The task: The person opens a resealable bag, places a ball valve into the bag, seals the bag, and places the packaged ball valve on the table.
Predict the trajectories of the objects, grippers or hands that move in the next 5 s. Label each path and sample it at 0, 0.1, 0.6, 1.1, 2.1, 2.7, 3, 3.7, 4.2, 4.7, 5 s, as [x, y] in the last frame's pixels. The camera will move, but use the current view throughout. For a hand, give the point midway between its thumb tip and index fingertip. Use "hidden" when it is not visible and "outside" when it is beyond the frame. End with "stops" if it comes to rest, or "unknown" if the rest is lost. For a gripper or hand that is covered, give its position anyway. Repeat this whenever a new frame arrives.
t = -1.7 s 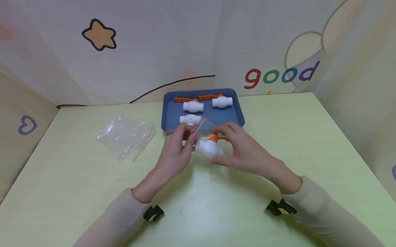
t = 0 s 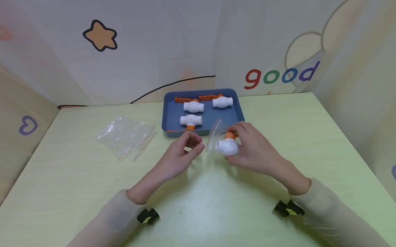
white and orange ball valve sealed in a clear bag: [228, 145] [232, 143] [254, 131] [272, 128] [292, 120] [291, 120] [293, 121] [298, 123] stops
clear resealable bag: [131, 138] [131, 138] [131, 138] [131, 138] [131, 138] [131, 138] [131, 138] [131, 136] [134, 137] [141, 139] [143, 141]
left hand: [205, 142] [203, 144] [201, 151] [200, 157] [192, 154] [182, 146] [175, 142] [156, 131] [157, 138] [157, 140] [157, 146]
right hand: [227, 144] [231, 142] [251, 131] [270, 130] [288, 122] [279, 120] [269, 123] [253, 138] [250, 139] [250, 140] unknown

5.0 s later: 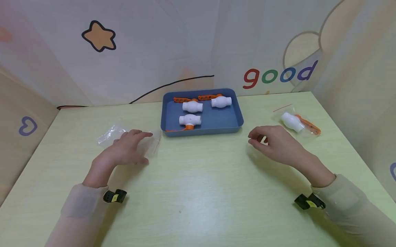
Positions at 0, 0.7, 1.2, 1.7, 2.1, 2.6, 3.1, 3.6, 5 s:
clear resealable bag: [142, 141] [145, 142] [147, 141] [148, 141] [150, 140] [156, 141] [162, 144] [169, 146] [180, 152]
left hand: [156, 146] [158, 141] [158, 138] [159, 139] [160, 138] [165, 139] [172, 142] [177, 144] [188, 151]

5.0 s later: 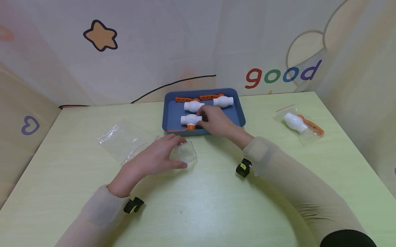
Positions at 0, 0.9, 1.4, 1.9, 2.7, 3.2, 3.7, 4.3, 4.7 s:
clear resealable bag: [181, 152] [182, 150] [181, 147] [181, 144] [184, 140] [185, 138] stops
white ball valve with orange handle: [191, 121] [203, 110] [214, 106] [219, 116] [211, 128] [208, 130] stops
left hand: [190, 152] [190, 149] [190, 146] [189, 143] [193, 140] [195, 138] [195, 139] [196, 138] [198, 137]
right hand: [199, 120] [210, 107] [223, 103] [229, 112] [221, 125] [219, 127] [218, 129] [218, 123] [216, 124]

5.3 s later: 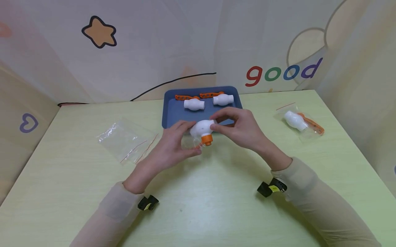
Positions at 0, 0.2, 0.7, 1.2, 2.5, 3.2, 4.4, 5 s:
clear resealable bag: [191, 139] [191, 140] [194, 140] [196, 141] [196, 143] [196, 143] [196, 148] [197, 149]
white ball valve with orange handle: [204, 130] [204, 130] [203, 132] [201, 136] [199, 136] [198, 138] [196, 143] [197, 145]
right hand: [212, 124] [213, 122] [212, 125] [209, 127] [208, 129] [207, 133] stops

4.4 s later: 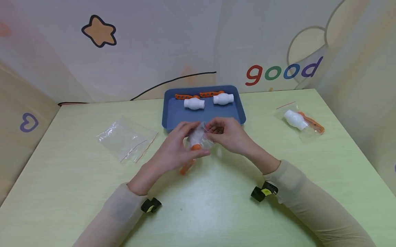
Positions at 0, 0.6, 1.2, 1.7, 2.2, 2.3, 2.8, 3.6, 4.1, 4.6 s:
clear resealable bag: [196, 147] [197, 148] [199, 151] [198, 151] [199, 150] [199, 150] [206, 148] stops
white ball valve with orange handle: [196, 142] [197, 144] [197, 147] [195, 148] [195, 148] [196, 148] [203, 147] stops
left hand: [206, 136] [198, 129] [200, 135] [196, 134] stops
right hand: [206, 133] [206, 132] [207, 128] [209, 127] [213, 138] [213, 136] [217, 132] [222, 131] stops

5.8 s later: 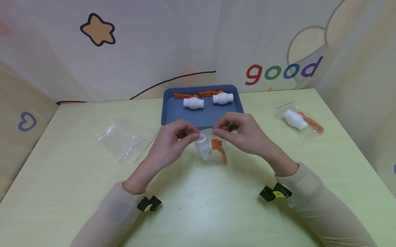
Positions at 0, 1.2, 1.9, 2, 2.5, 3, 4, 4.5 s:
clear resealable bag: [209, 147] [210, 147] [209, 147] [209, 146] [206, 147] [207, 147] [209, 140] [209, 137]
white ball valve with orange handle: [205, 146] [206, 147] [207, 148] [207, 147] [204, 147] [204, 147] [205, 142] [209, 139]
right hand: [216, 132] [213, 134] [211, 135] [211, 136] [212, 135] [215, 134] [214, 136] [210, 139]

